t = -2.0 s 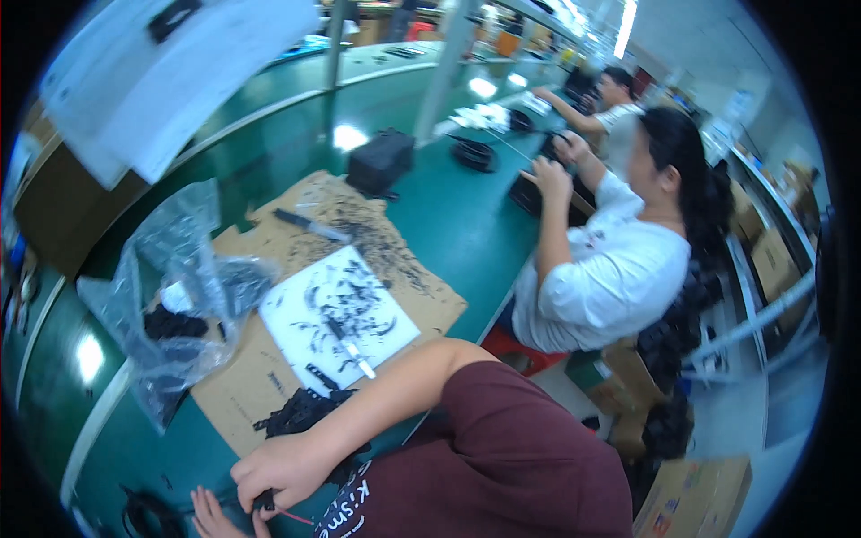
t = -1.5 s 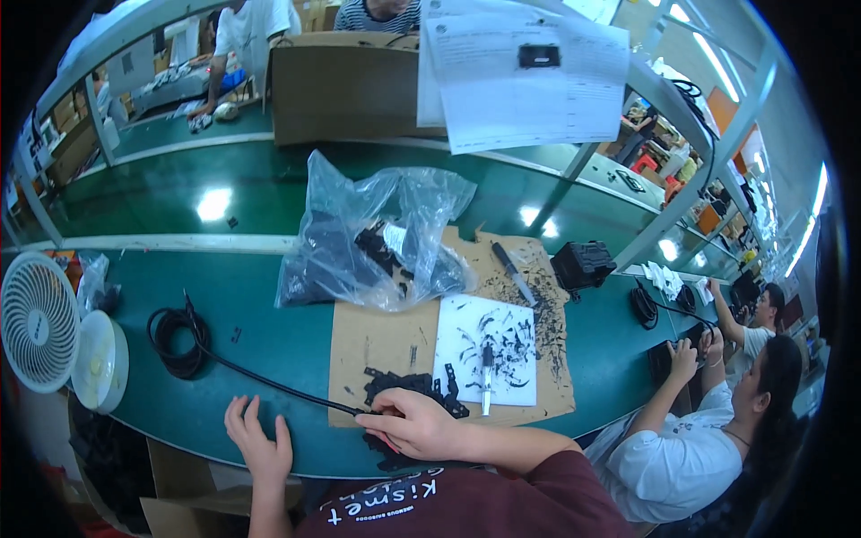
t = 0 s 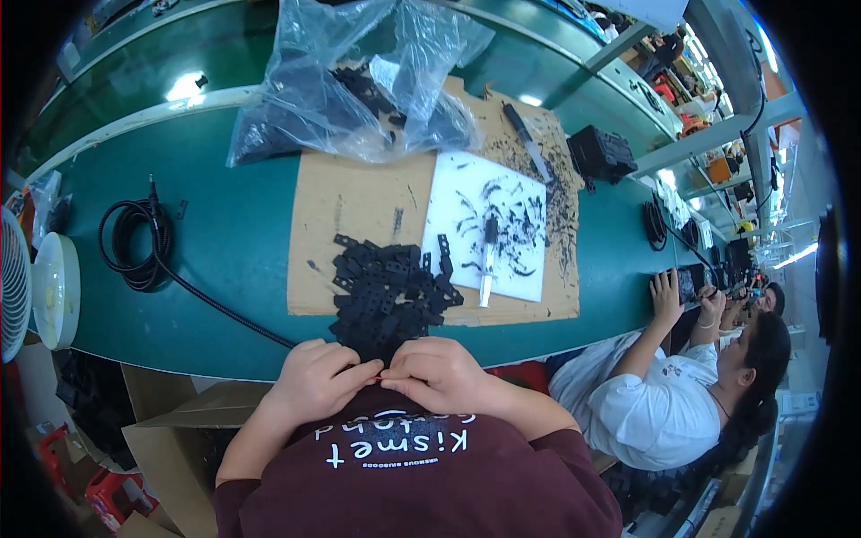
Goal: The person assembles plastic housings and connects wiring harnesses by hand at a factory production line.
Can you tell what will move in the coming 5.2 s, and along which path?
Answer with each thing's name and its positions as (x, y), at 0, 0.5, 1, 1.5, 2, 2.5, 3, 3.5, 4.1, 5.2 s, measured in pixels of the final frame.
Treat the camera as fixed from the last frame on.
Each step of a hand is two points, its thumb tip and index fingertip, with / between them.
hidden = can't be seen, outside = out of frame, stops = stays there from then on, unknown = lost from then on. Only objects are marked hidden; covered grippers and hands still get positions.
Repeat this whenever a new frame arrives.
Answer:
coiled black cable with red and black leads: (144, 247) (149, 242) (143, 250) (135, 246) (136, 239) (160, 231) (158, 232) (143, 233) (140, 245) (161, 233)
small black plastic bracket: hidden (445, 246) (450, 252) (369, 310) (386, 271) (382, 269) (375, 275) (366, 275) (341, 284) (366, 259)
left hand: (370, 380)/(376, 364) (366, 383)/(369, 368) (362, 380)/(369, 366) (382, 328)/(374, 293) (364, 309)/(356, 282) (372, 326)/(369, 350) (364, 312)/(363, 340) (365, 314)/(367, 342) (362, 310)/(357, 273) (369, 280)/(361, 254)
right hand: (391, 383)/(394, 374) (448, 277)/(455, 276) (447, 260)/(460, 254) (390, 313)/(380, 303) (403, 270)/(400, 271) (395, 274)/(375, 260) (390, 282)/(369, 267) (380, 289)/(368, 257) (374, 297)/(362, 287) (386, 258)/(378, 253)

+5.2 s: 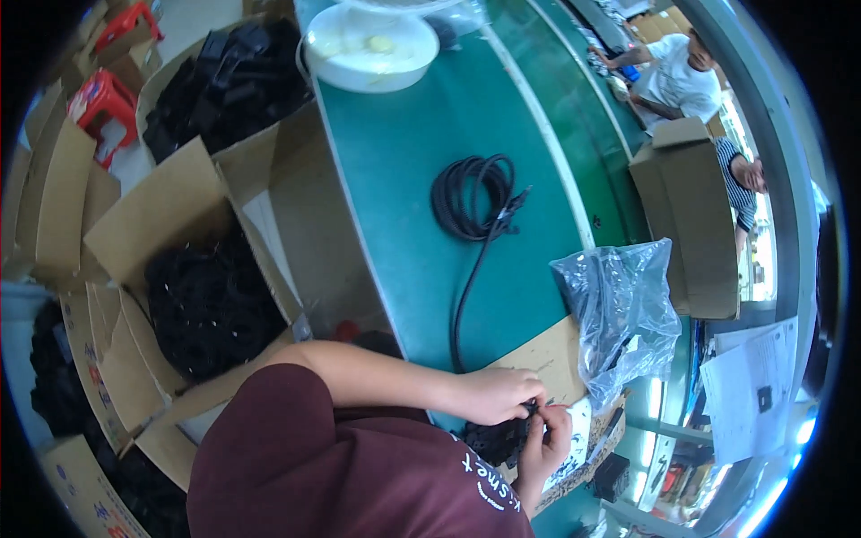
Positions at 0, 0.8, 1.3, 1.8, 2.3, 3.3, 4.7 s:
coiled black cable with red and black leads: (475, 202) (515, 198) (470, 209) (522, 259) (532, 256) (499, 211) (514, 216)
small black plastic bracket: (533, 406) (525, 405) (520, 404) (511, 416) (503, 424) (509, 396) (513, 395)
left hand: (522, 416)/(537, 404) (548, 400)/(550, 391) (513, 414)/(533, 390) (489, 420)/(523, 387) (487, 423)/(514, 416) (507, 409)/(521, 397) (509, 408)/(530, 397)
right hand: (535, 416)/(541, 412) (563, 397)/(563, 393) (526, 419)/(529, 414) (511, 445)/(524, 443) (509, 447)/(520, 447) (707, 496)/(660, 508) (717, 489)/(689, 504)

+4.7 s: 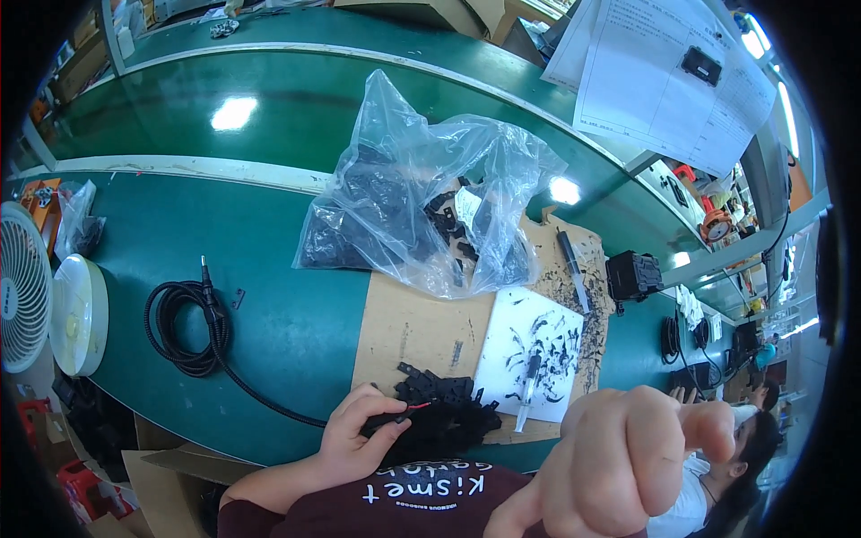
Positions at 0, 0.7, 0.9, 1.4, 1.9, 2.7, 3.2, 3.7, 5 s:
coiled black cable with red and black leads: (192, 330) (215, 344) (229, 362) (242, 363) (227, 351) (228, 355) (233, 354) (230, 357) (306, 376)
small black plastic bracket: (385, 418) (387, 401) (397, 419) (408, 437) (412, 410) (413, 415) (419, 415) (417, 414) (413, 406)
left hand: (403, 423)/(400, 405) (399, 421)/(383, 380) (403, 438)/(380, 389) (402, 444)/(389, 423) (404, 429)/(397, 423) (406, 426)/(401, 398) (411, 425)/(420, 398) (410, 426)/(421, 399) (417, 415)/(427, 411)
right hand: (753, 427)/(677, 512) (459, 410)/(456, 388) (434, 433)/(425, 407) (432, 453)/(409, 425) (425, 442)/(420, 408) (430, 435)/(433, 413) (428, 429)/(444, 412) (429, 428)/(442, 412) (524, 439)/(530, 400)

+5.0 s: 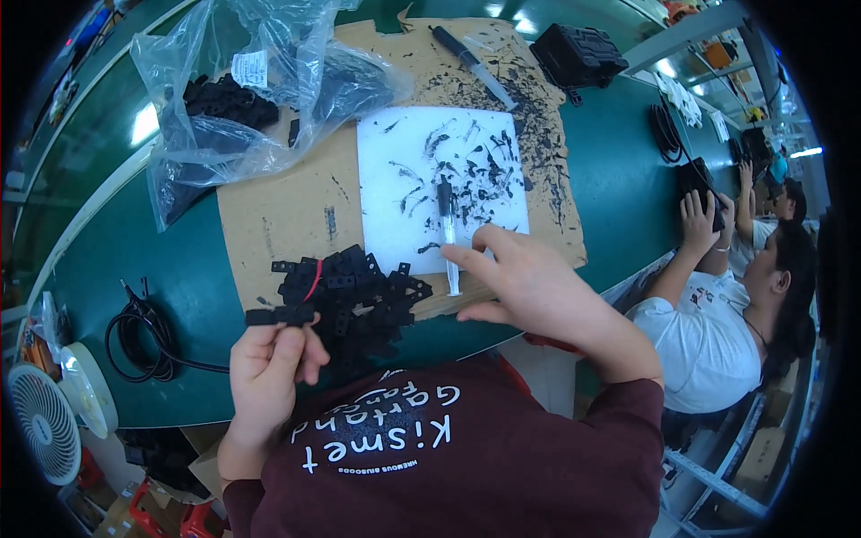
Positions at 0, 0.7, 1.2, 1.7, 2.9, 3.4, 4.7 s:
coiled black cable with red and black leads: (145, 342) (139, 345) (127, 351) (126, 350) (126, 353) (123, 354) (137, 355)
small black plastic bracket: (282, 316) (295, 291) (283, 335) (283, 334) (300, 327) (293, 340) (351, 273)
syringe of black glue: (448, 231) (484, 272) (378, 371) (366, 371) (368, 383) (363, 382) (432, 235)
left hand: (288, 327)/(307, 314) (299, 303)/(315, 293) (306, 341)/(293, 299) (305, 342)/(281, 299) (289, 345)/(289, 328) (269, 349)/(292, 336) (194, 362)/(154, 339)
right hand: (472, 307)/(453, 252) (573, 364)/(510, 281) (502, 441)/(408, 409) (489, 447)/(393, 412) (499, 458)/(396, 420) (500, 454)/(390, 414) (300, 321)/(283, 320)

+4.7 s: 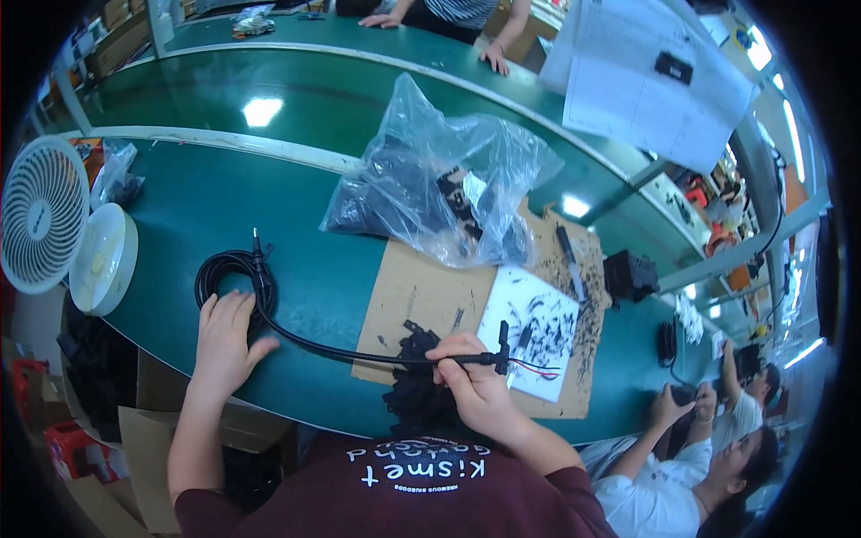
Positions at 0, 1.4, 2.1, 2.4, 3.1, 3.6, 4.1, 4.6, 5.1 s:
coiled black cable with red and black leads: (242, 289) (612, 405) (612, 408) (617, 411) hidden hidden hidden hidden hidden
small black plastic bracket: (503, 350) (691, 290) (642, 273) (647, 275) hidden hidden hidden hidden hidden
cardboard box of cables with large open flaps: (155, 464) (155, 464) (155, 464) (155, 464) (155, 464) (155, 464) (196, 493) hidden hidden
left hand: (266, 337)/(248, 291) (618, 437)/(622, 426) (283, 374)/(274, 358) (297, 372)/(283, 358) (332, 393)/(318, 387) (261, 427)/(251, 426) (259, 423)/(259, 420) (285, 251)/(287, 239) (272, 312)/(273, 301)
right hand: (442, 363)/(430, 357) (682, 312)/(683, 306) (640, 285)/(644, 282) (642, 286)/(649, 286) (539, 285)/(552, 286) (257, 354)/(233, 327) (234, 335)/(218, 311) (231, 362)/(213, 336) (227, 363)/(211, 336)

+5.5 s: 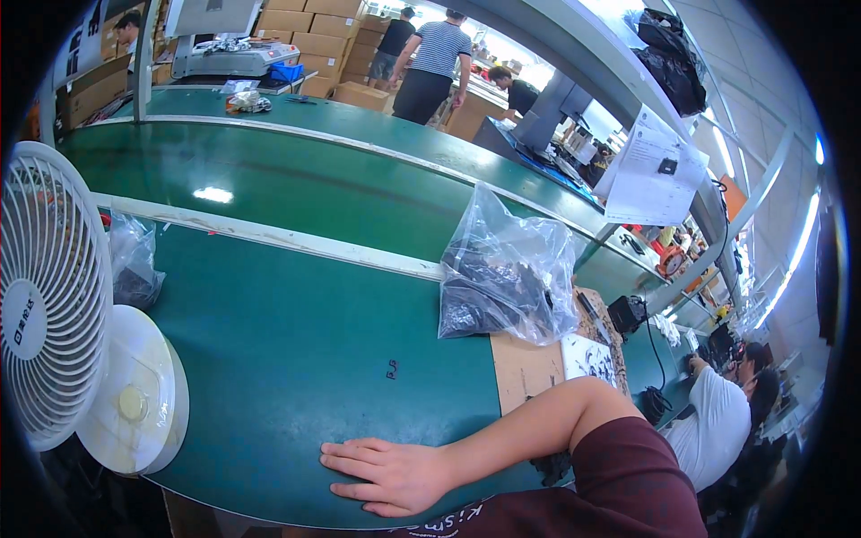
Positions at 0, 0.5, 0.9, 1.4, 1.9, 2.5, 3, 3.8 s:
open-top cardboard box of black cables: hidden (256, 531) (282, 537) stops
left hand: (288, 443)/(288, 432) (286, 494)/(284, 482) unknown
right hand: (370, 505)/(337, 486) (361, 508)/(330, 487) (352, 514)/(323, 495) (368, 471)/(336, 461) (366, 467)/(335, 454) (377, 465)/(343, 451) stops

